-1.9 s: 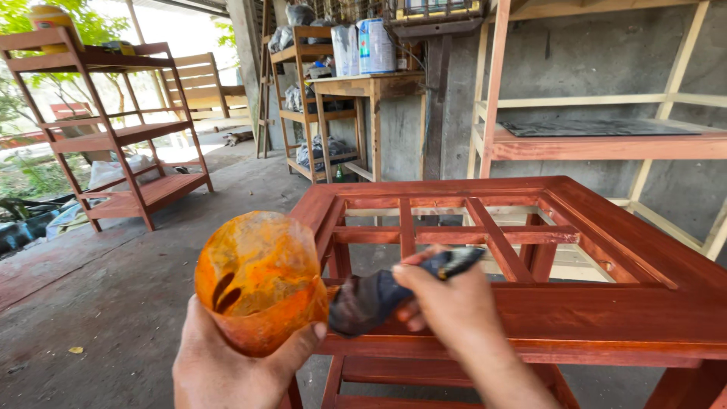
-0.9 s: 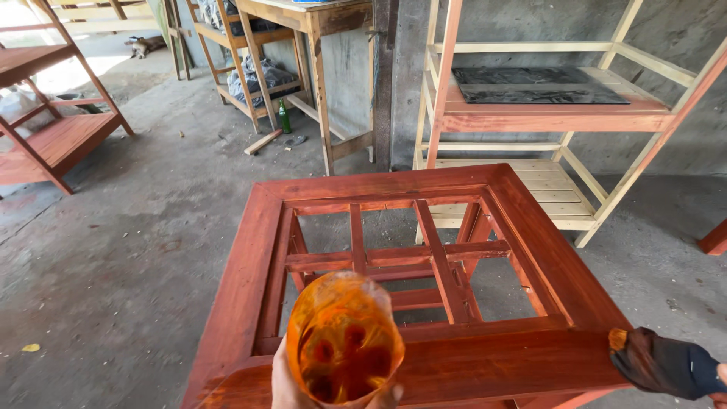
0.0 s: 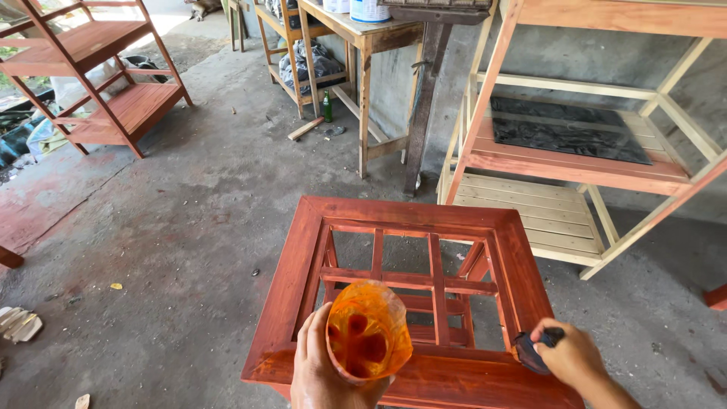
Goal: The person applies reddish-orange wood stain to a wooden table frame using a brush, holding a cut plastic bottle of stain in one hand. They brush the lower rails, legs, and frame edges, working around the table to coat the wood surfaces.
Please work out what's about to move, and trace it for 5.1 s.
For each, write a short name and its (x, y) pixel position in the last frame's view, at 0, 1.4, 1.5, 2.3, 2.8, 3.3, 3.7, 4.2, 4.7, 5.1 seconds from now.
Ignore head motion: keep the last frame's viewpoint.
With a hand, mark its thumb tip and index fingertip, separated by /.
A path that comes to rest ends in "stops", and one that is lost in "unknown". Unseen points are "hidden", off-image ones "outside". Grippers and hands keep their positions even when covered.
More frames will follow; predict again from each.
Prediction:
cut plastic bottle of orange stain: (367, 331) (345, 233) (349, 232) (386, 223) (379, 230) (386, 226) (390, 229) (395, 227) stops
dark-handled paintbrush: (537, 345) (468, 315) (468, 318) (474, 323) (472, 300) (472, 304) (482, 335) (472, 335) (487, 320) (483, 314)
left hand: (391, 370)/(322, 300) (370, 253)/(309, 213) (374, 251)/(313, 212) (404, 257)/(355, 208) (394, 263)/(345, 215) (403, 257)/(354, 212) (405, 258)/(356, 215) (412, 257)/(361, 214) (413, 259)/(362, 215) (416, 262)/(365, 215)
right hand: (533, 343)/(535, 335) (475, 319)/(463, 315) (476, 320)/(463, 317) (471, 319)/(462, 319) (470, 304)/(466, 294) (469, 304)/(459, 295) (490, 328)/(471, 337) (476, 339)/(472, 347) (485, 326)/(479, 330) (475, 326)/(474, 327)

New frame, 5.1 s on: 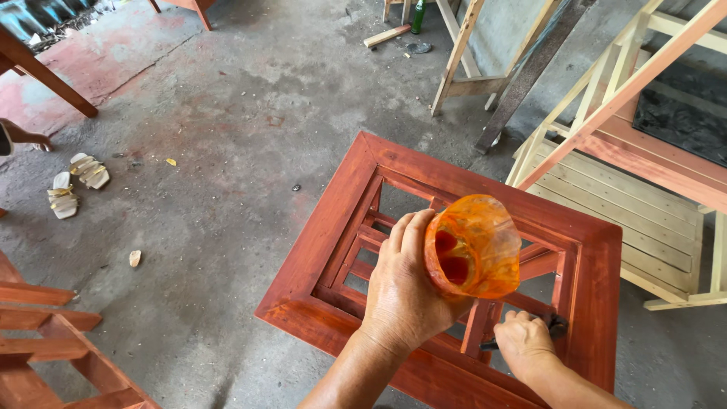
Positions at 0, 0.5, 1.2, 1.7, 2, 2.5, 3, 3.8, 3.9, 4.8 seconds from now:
dark-handled paintbrush: (525, 334) (524, 336) (510, 311) (536, 269) (550, 281) (545, 281) (535, 267) (583, 239) (588, 259) (559, 252)
left hand: (479, 298)/(432, 211) (485, 302)/(433, 215) (484, 303)/(429, 216) (483, 304)/(433, 219) (477, 299)/(429, 221) (482, 302)/(433, 221) (479, 299)/(438, 221) (475, 299)/(433, 223) (480, 299)/(440, 223) (470, 289)/(432, 222)
right hand: (510, 344)/(509, 342) (515, 341)/(510, 338) (514, 313)/(511, 311) (531, 280)/(530, 270) (546, 289)/(543, 283) (549, 283)/(544, 283) (537, 276)/(530, 271) (577, 249)/(578, 240) (580, 254)/(582, 243) (550, 244)/(552, 241)

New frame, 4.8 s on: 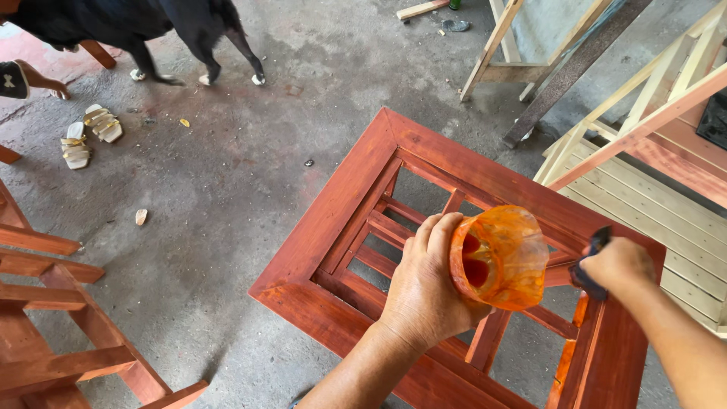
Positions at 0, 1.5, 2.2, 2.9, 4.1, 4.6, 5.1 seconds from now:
cut plastic bottle of orange stain: (498, 259) (484, 269) (502, 273) (478, 267) (473, 254) (470, 251) (467, 259)
dark-handled paintbrush: (593, 264) (540, 251) (551, 240) (557, 261) (547, 241) (488, 315) (452, 337)
left hand: (497, 299)/(461, 214) (488, 311)/(453, 226) (501, 315)/(470, 231) (481, 305)/(448, 226) (476, 299)/(437, 214) (467, 293)/(431, 208) (469, 303)/(428, 215)
right hand: (584, 254)/(587, 250) (544, 265)/(542, 249) (546, 238)/(555, 213) (544, 259)/(537, 238) (530, 239)/(548, 233) (480, 314)/(476, 301) (459, 330)/(449, 326)

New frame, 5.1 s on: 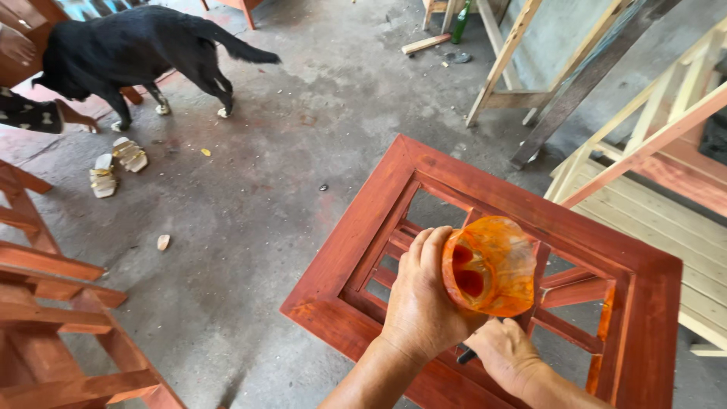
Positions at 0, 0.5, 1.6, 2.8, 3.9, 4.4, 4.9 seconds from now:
cut plastic bottle of orange stain: (488, 267) (485, 259) (439, 251) (426, 242) (373, 213) (359, 208) (363, 219)
dark-handled paintbrush: (473, 351) (472, 335) (478, 312) (480, 290) (428, 266) (438, 282) (432, 261)
left hand: (492, 308)/(451, 228) (485, 308)/(444, 223) (446, 290)/(403, 220) (438, 284)/(393, 216) (384, 246)/(343, 187) (369, 245)/(330, 185) (373, 254)/(334, 193)
right hand: (479, 343)/(469, 341) (468, 340)/(454, 336) (451, 313)/(442, 308) (472, 288)/(484, 290) (419, 270)/(426, 270) (428, 285)/(433, 283) (420, 254)/(426, 255)

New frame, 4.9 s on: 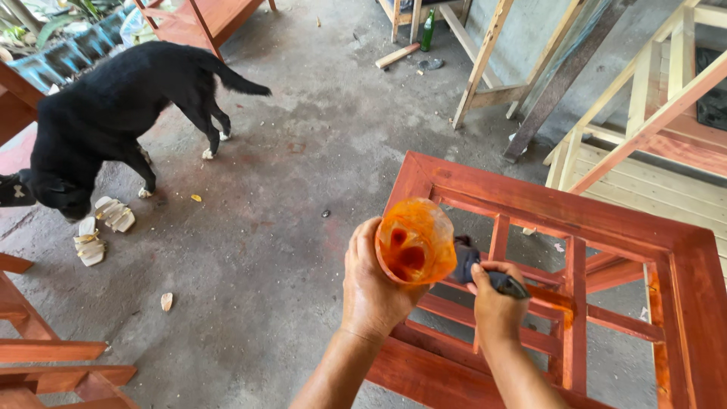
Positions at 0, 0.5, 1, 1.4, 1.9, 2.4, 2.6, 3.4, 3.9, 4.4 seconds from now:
cut plastic bottle of orange stain: (416, 242) (419, 248) (417, 259) (414, 242) (418, 242) (418, 251) (416, 252) (414, 249) (413, 254) (397, 247)
dark-handled paintbrush: (480, 272) (483, 278) (469, 297) (462, 305) (462, 305) (443, 324) (451, 290) (446, 299) (457, 305) (456, 283)
left hand: (433, 279)/(379, 219) (433, 284)/(381, 223) (434, 296)/(382, 234) (430, 279)/(376, 219) (433, 280)/(380, 219) (435, 288)/(382, 225) (434, 289)/(378, 226) (434, 286)/(378, 225) (429, 290)/(378, 227) (419, 285)/(360, 228)
right hand: (466, 266)/(472, 266) (483, 290)/(480, 283) (454, 316)/(453, 316) (451, 323)/(449, 324) (449, 322)/(449, 319) (438, 325)/(435, 326) (454, 292)/(455, 283) (454, 286)/(452, 291) (464, 287)/(461, 291) (446, 278)/(453, 275)

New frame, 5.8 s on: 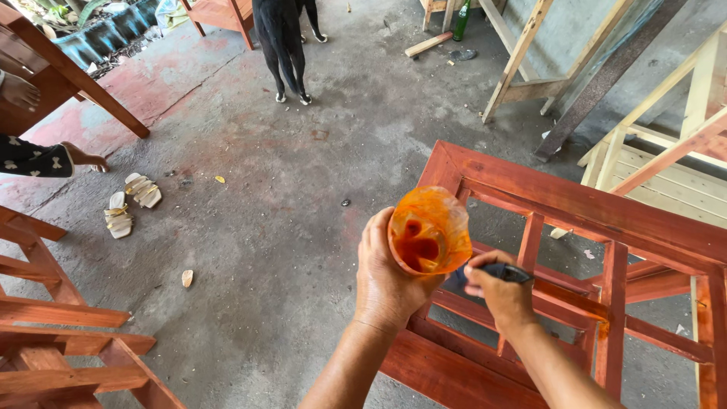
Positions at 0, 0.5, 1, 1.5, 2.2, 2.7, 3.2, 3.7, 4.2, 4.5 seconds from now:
cut plastic bottle of orange stain: (429, 232) (432, 235) (449, 240) (454, 246) (459, 234) (483, 248) (484, 246) (460, 245) (470, 245) (505, 253)
dark-handled paintbrush: (483, 274) (477, 278) (462, 319) (489, 332) (487, 299) (538, 325) (539, 347) (458, 316) (568, 295) (551, 348)
left hand: (447, 270)/(392, 208) (448, 275)/(394, 211) (464, 279)/(410, 214) (468, 287)/(416, 220) (477, 273)/(421, 210) (499, 288)/(447, 222) (501, 289)/(446, 218) (478, 285)/(425, 221) (489, 290)/(433, 218) (516, 298)/(466, 222)
right hand: (470, 270)/(474, 267) (479, 265)/(482, 263) (463, 313)/(463, 306) (495, 336)/(495, 323) (466, 311)/(477, 307) (547, 328)/(552, 322) (543, 344)/(547, 338) (478, 311)/(455, 305) (572, 307)/(578, 300) (563, 356)/(568, 348)

